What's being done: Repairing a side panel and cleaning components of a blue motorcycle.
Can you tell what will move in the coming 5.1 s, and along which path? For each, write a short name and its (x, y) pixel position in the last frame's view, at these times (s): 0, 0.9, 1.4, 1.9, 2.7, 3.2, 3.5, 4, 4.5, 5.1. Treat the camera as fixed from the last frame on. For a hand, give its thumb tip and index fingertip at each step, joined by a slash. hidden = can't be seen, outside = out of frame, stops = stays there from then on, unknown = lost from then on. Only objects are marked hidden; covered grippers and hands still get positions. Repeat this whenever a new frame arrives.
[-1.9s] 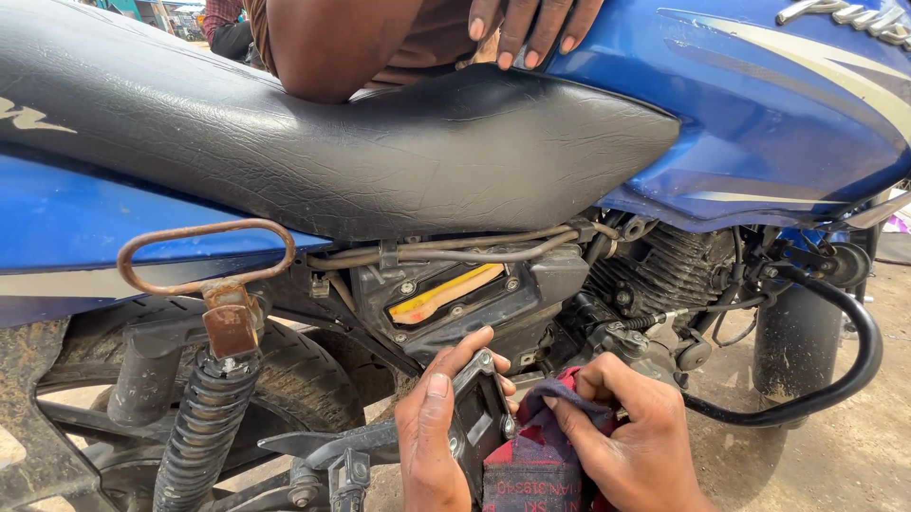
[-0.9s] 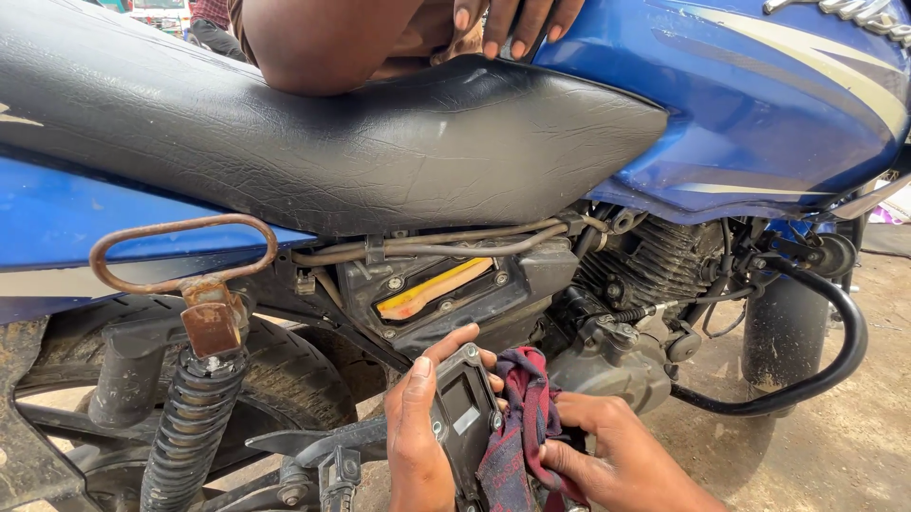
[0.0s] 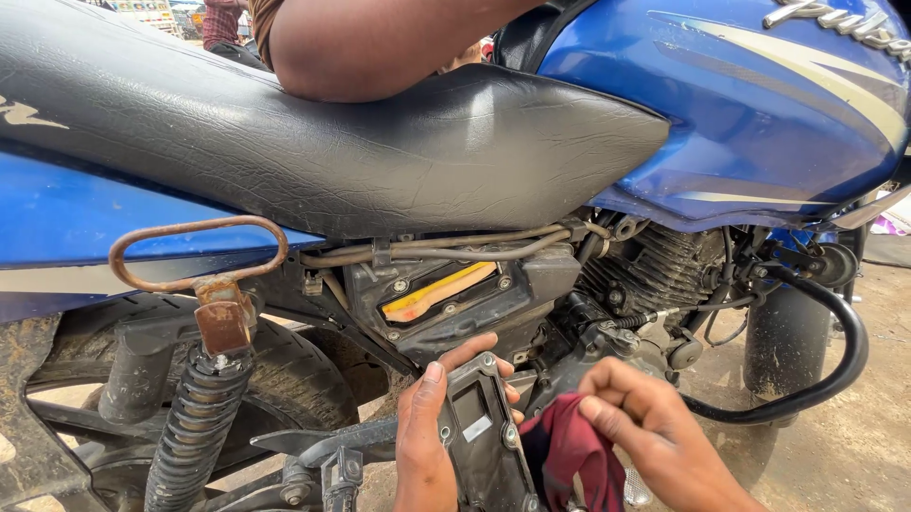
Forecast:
black plastic air filter cover: (485, 438) (485, 429) (487, 421) (487, 412) (472, 416) (470, 430) (460, 407) (440, 417) (426, 407) (427, 412)
red and navy striped rag: (572, 455) (520, 428) (500, 443) (494, 445) (491, 456) (517, 437) (476, 443) (495, 437) (481, 448) (465, 470)
left hand: (433, 363)/(490, 342) (464, 381)/(509, 353) (455, 382)/(505, 355) (459, 385)/(515, 355) (443, 384)/(500, 343) (446, 384)/(502, 347) (427, 371)/(485, 341) (368, 349)/(425, 315) (357, 346)/(411, 308) (352, 351)/(410, 313)
right hand: (583, 404)/(584, 412) (540, 413)/(539, 396) (508, 444)/(501, 411) (498, 439)/(501, 415) (512, 441)/(492, 413) (528, 406)/(535, 386) (478, 461)/(466, 425) (513, 444)/(495, 428) (497, 466)/(468, 440) (490, 498)/(463, 480)

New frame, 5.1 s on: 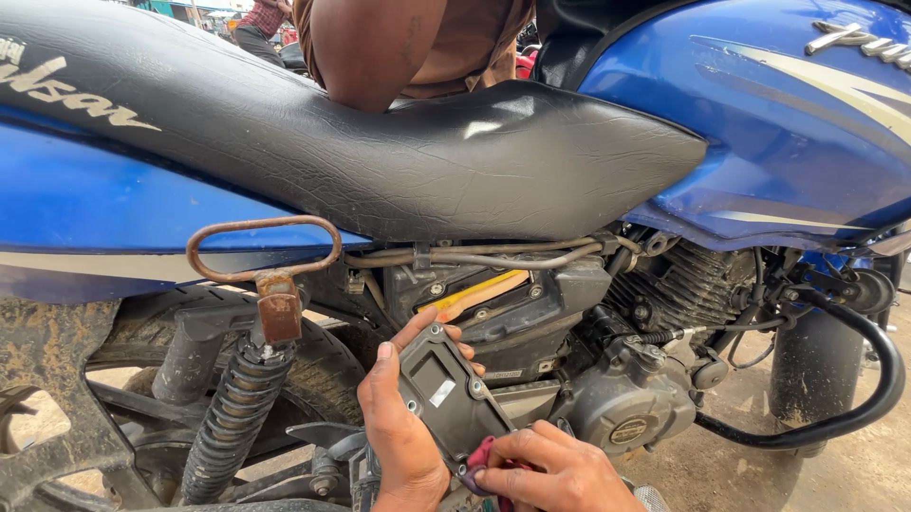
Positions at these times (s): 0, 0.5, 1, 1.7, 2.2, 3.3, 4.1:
black plastic air filter cover: (455, 405) (457, 402) (448, 400) (449, 400) (453, 404) (473, 402) (509, 434)
red and navy striped rag: (487, 466) (508, 429) (525, 440) (485, 465) (498, 466) (493, 441) (524, 438)
left hand: (387, 343)/(441, 310) (390, 344)/(441, 311) (378, 340)/(429, 306) (379, 347)/(427, 312) (376, 353)/(424, 314) (429, 359)/(478, 334) (490, 383)/(542, 377)
right hand: (511, 495)/(485, 475) (537, 466)/(507, 434) (538, 465)/(519, 432) (497, 490)/(497, 472) (515, 469)/(502, 451) (509, 477)/(502, 451) (537, 428)/(529, 404)

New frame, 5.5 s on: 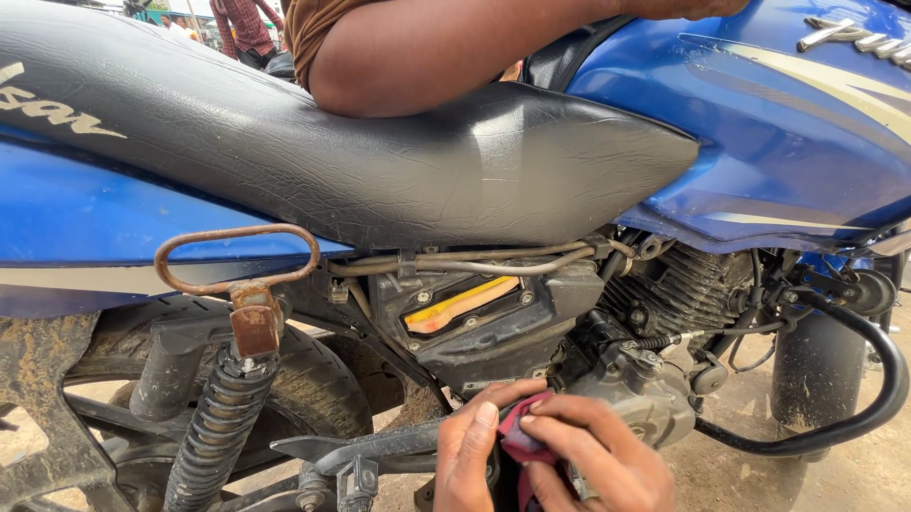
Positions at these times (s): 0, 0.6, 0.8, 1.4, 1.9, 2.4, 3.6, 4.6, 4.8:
black plastic air filter cover: (501, 462) (495, 424) (480, 434) (470, 430) (474, 436) (487, 444) (520, 426) (495, 420) (502, 424)
red and navy striped rag: (527, 444) (504, 467) (506, 484) (480, 477) (547, 463) (538, 454) (571, 459) (580, 441) (564, 440)
left hand: (477, 402)/(529, 384) (460, 390)/(516, 375) (439, 367)/(491, 352) (425, 367)/(477, 353) (418, 366)/(469, 345) (436, 369)/(491, 352) (500, 417)/(530, 361) (435, 353)/(515, 345) (441, 356)/(523, 354)
right hand: (535, 456)/(533, 420) (512, 494)/(500, 454) (518, 493)/(509, 470) (507, 510)/(494, 487) (563, 471)/(552, 436) (530, 461)/(532, 417) (555, 426)/(572, 400) (573, 404)/(579, 360) (549, 431)/(546, 394)

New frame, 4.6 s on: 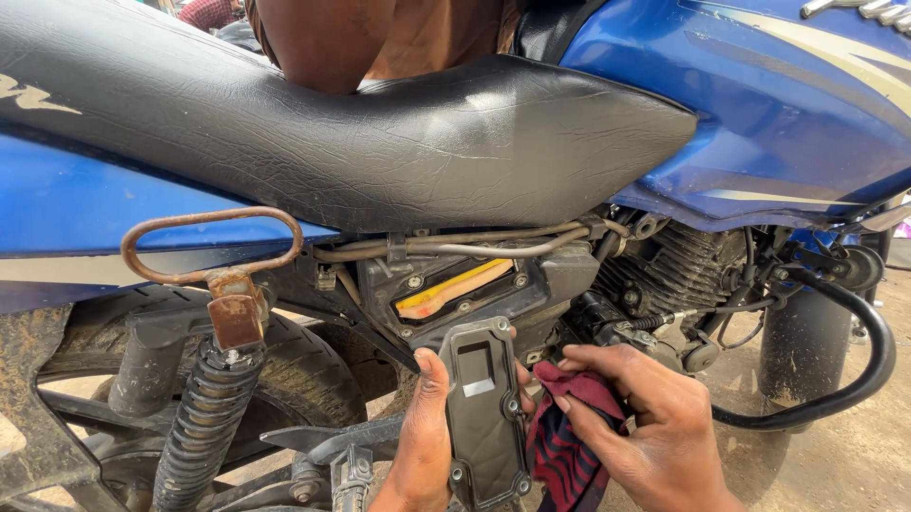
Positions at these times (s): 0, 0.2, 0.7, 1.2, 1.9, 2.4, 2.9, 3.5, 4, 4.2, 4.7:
black plastic air filter cover: (485, 415) (493, 419) (495, 425) (472, 411) (486, 416) (486, 417) (493, 424) (460, 404) (438, 396) (440, 396) (431, 395)
red and navy striped rag: (572, 434) (557, 434) (540, 449) (553, 474) (559, 467) (549, 465) (542, 450) (553, 470) (524, 481) (527, 477) (539, 467)
left hand: (420, 349)/(504, 337) (428, 351)/(513, 346) (434, 358)/(467, 357) (404, 337)/(495, 339) (420, 344)/(503, 341) (420, 345)/(501, 342) (423, 355)/(486, 348) (374, 337)/(458, 318) (346, 363)/(421, 319) stops
right hand: (565, 396)/(570, 351) (541, 424)/(537, 388) (547, 445)/(534, 419) (547, 485)/(540, 466) (537, 445)/(527, 423) (534, 453)/(536, 432) (558, 440)/(573, 443) (533, 456)/(542, 444) (502, 479)/(520, 474) (508, 464)/(533, 473) (520, 441)/(547, 444)

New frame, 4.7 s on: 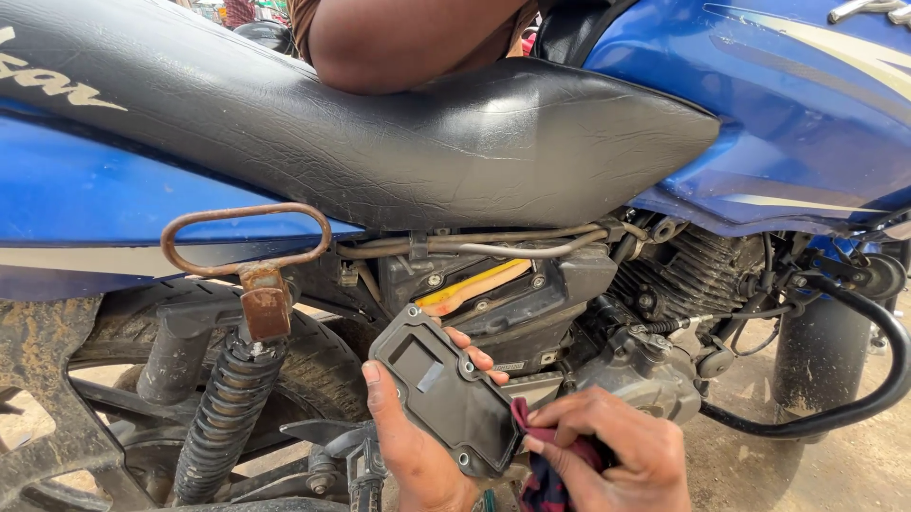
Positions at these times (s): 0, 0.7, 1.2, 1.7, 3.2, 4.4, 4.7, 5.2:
black plastic air filter cover: (447, 393) (475, 379) (481, 372) (505, 373) outside outside outside outside
red and navy striped rag: (552, 466) (556, 444) (573, 440) (574, 447) hidden outside outside outside
left hand: (364, 365)/(433, 320) (372, 372)/(450, 314) (400, 361)/(447, 340) (427, 346)/(483, 337) outside (441, 445)/(482, 454) (440, 447)/(480, 460) (446, 450)/(486, 465)
right hand: (534, 440)/(560, 443) (552, 407)/(556, 393) (562, 400)/(565, 381) (570, 381)/(570, 365) unknown

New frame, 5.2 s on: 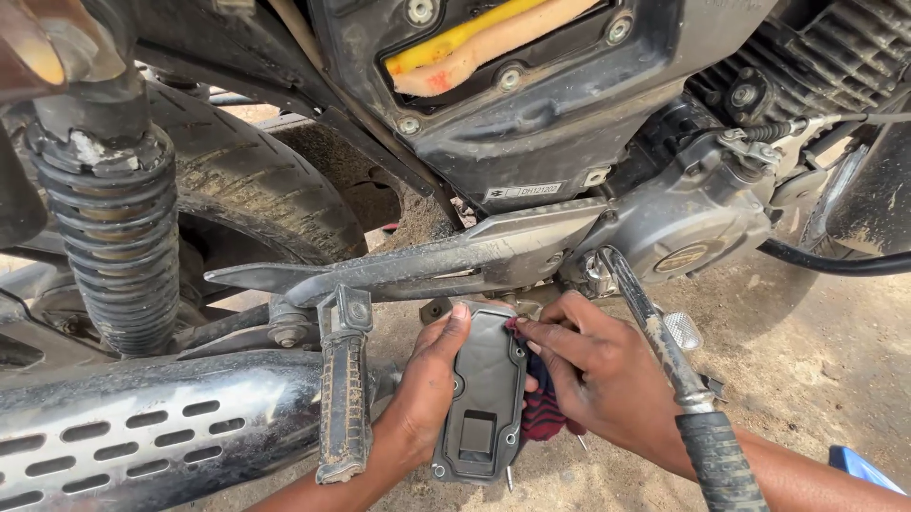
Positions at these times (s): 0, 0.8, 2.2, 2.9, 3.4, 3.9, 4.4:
black plastic air filter cover: (485, 397) (488, 391) (499, 363) (504, 362) (504, 361) stops
red and navy striped rag: (544, 401) (539, 425) (494, 453) (510, 445) (507, 443) (483, 464) (483, 456)
left hand: (458, 301)/(507, 318) (454, 303)/(497, 307) (462, 290)/(518, 283) (469, 292)/(523, 288) (470, 294)/(526, 296) (460, 281)/(518, 279) (456, 275)/(516, 273)
right hand: (543, 356)/(518, 332) (541, 389)/(523, 367) (496, 447)/(487, 430) (501, 426)/(504, 407) (498, 427)/(501, 407) (496, 442)/(492, 423) (506, 453)/(490, 429)

